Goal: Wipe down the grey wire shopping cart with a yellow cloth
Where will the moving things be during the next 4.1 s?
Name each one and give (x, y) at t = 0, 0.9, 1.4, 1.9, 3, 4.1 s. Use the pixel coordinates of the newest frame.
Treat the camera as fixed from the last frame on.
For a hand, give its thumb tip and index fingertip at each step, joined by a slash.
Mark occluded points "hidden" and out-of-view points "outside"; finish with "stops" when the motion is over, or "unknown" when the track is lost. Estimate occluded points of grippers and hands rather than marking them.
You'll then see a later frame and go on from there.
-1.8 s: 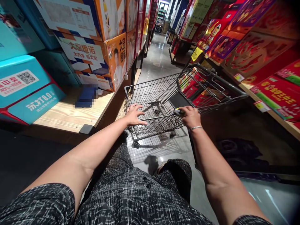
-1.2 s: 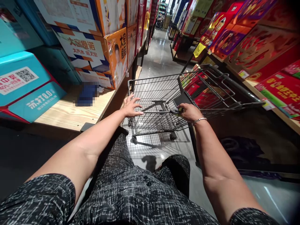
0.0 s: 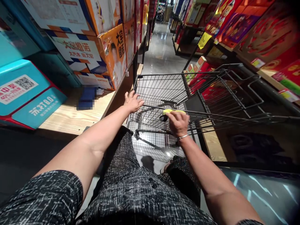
yellow and grey cloth: (172, 113) (187, 107) (151, 116) (203, 112) (198, 115) (216, 120)
left hand: (144, 101)/(144, 102) (157, 100)/(156, 104) (158, 103)/(157, 107) (154, 97)/(153, 103) (162, 112)/(169, 104) (161, 115)/(166, 97)
right hand: (170, 118)/(165, 113) (188, 113)/(183, 107) (158, 118)/(153, 113) (207, 119)/(204, 110) (196, 120)/(192, 116) (210, 125)/(206, 119)

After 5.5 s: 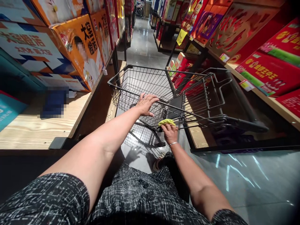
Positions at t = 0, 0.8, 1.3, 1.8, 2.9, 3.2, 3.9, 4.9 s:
grey wire shopping cart: (169, 99) (165, 100) (164, 98) (165, 98) (148, 94) (146, 92) (146, 94) (144, 97)
yellow and grey cloth: (166, 123) (250, 119) (241, 125) hidden (169, 97) (182, 96) (206, 95) (170, 108)
left hand: (153, 117)/(159, 100) (154, 115)/(158, 100) (154, 113)/(157, 99) (159, 116)/(163, 99) (156, 99)/(157, 107) (151, 99)/(153, 104) (137, 95)/(145, 99) (138, 97)/(144, 99)
right hand: (166, 129)/(162, 125) (230, 124)/(235, 117) (229, 132)/(224, 129) unknown

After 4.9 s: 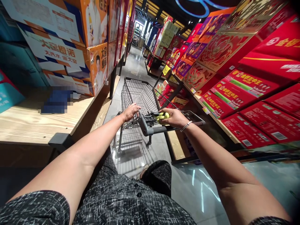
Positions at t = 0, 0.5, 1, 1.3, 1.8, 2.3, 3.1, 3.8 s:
grey wire shopping cart: (143, 108) (146, 107) (154, 109) (156, 108) (155, 108) (156, 106) (153, 109) (146, 103)
yellow and grey cloth: (163, 117) (185, 122) (151, 122) (137, 113) (194, 129) (143, 107) (189, 120) (156, 123)
left hand: (140, 106)/(141, 109) (134, 102)/(135, 106) unknown
right hand: (161, 121)/(159, 115) (180, 119)/(182, 121) (149, 126)/(140, 121) (133, 124)/(130, 125) (186, 128)/(186, 126) (140, 113)/(136, 112) (182, 117)/(181, 117) (153, 119)/(153, 116)

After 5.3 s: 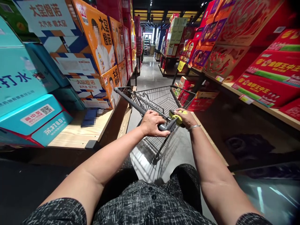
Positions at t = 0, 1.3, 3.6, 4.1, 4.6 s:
grey wire shopping cart: (158, 112) (165, 118) (173, 127) (172, 122) (172, 119)
yellow and grey cloth: (176, 117) (157, 128) (162, 101) (164, 98) (166, 96)
left hand: (169, 133)/(162, 127) (141, 124)/(137, 123) (151, 104)/(149, 94) stops
right hand: (173, 112)/(175, 112) (154, 129)/(153, 124) (159, 103)/(161, 97) unknown

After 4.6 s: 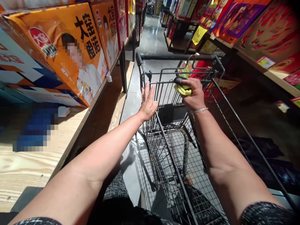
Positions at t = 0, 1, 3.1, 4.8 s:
grey wire shopping cart: (190, 134) (187, 131) (185, 129) (196, 137)
yellow and grey cloth: (182, 88) hidden (171, 146) (174, 140)
left hand: (156, 103)/(156, 83) (158, 101)/(157, 84) (174, 113)/(178, 96) (174, 112)/(181, 99)

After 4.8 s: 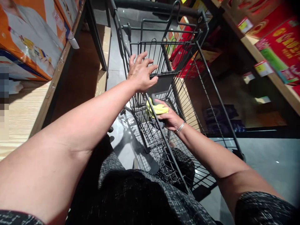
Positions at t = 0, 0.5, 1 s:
yellow and grey cloth: (157, 109) (166, 123) (225, 95)
left hand: (156, 80)/(163, 66) (157, 71)/(168, 55) (167, 81)/(177, 66)
right hand: (156, 118)/(153, 101) (165, 129)/(164, 127) (215, 104)/(211, 99)

